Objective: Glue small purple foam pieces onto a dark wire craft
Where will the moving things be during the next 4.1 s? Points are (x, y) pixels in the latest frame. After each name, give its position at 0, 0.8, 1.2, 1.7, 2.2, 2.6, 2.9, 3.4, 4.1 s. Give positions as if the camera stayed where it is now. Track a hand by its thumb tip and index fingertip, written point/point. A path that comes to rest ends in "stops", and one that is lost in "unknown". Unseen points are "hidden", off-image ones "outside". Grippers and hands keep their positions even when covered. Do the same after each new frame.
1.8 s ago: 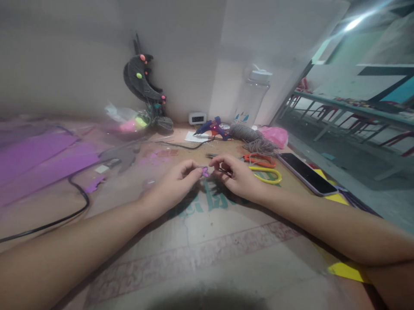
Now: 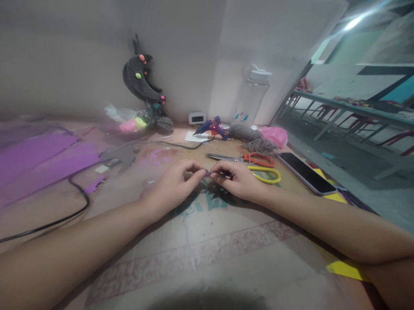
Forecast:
left hand: (205, 171)/(205, 176) (205, 176)/(206, 177) (206, 173)/(210, 164) (196, 159)/(194, 171) (202, 166)/(200, 167) (199, 169)/(197, 170) (202, 167)/(200, 169) (201, 164)/(198, 170) (203, 169)/(207, 168)

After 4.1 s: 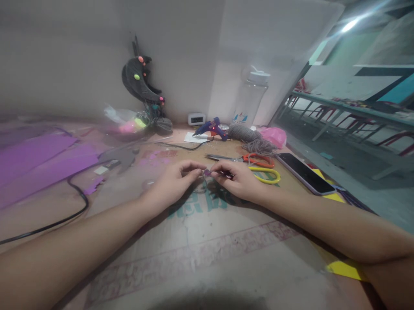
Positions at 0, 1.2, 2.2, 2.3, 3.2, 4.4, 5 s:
left hand: (202, 170)/(206, 169) (201, 175)/(208, 173) (205, 173)/(205, 176) (205, 172)/(205, 178) (202, 168)/(204, 172) (207, 173)/(209, 173) (205, 176)/(206, 180)

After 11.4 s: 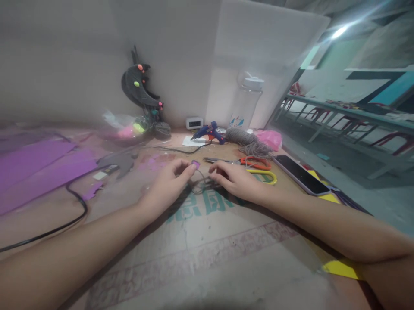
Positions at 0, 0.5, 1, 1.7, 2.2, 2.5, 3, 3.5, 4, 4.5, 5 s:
blue hot glue gun: (208, 132) (208, 132) (208, 132) (249, 139) (238, 175) (236, 173) stops
right hand: (211, 175)/(210, 174) (221, 155)/(217, 147) (210, 141)/(212, 134) (234, 149)/(233, 149) (227, 186)/(231, 182) (226, 182)/(234, 181) (225, 186)/(232, 183) (224, 185)/(233, 184) stops

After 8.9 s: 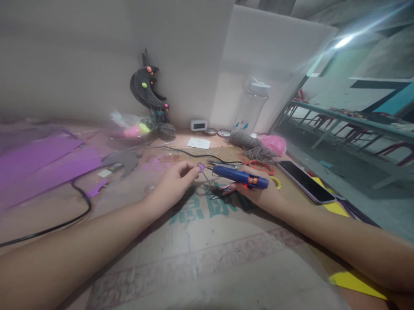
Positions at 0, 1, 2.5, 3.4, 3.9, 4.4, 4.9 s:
small purple foam piece on dark wire: (201, 167) (201, 167) (196, 162) (203, 169) (204, 173) (208, 178) (210, 175)
blue hot glue gun: (239, 177) (254, 142) (216, 135) stops
left hand: (202, 167)/(200, 176) (202, 166)/(200, 174) (196, 162)/(195, 169) (203, 169)/(201, 177) (204, 173)/(202, 182) (207, 178)/(205, 186) (209, 178)/(209, 185)
right hand: (230, 185)/(239, 184) (244, 147)/(246, 147) (210, 173)/(210, 176) (210, 173)/(210, 175) (210, 172)/(211, 174) (210, 171)/(211, 178) (210, 171)/(212, 178)

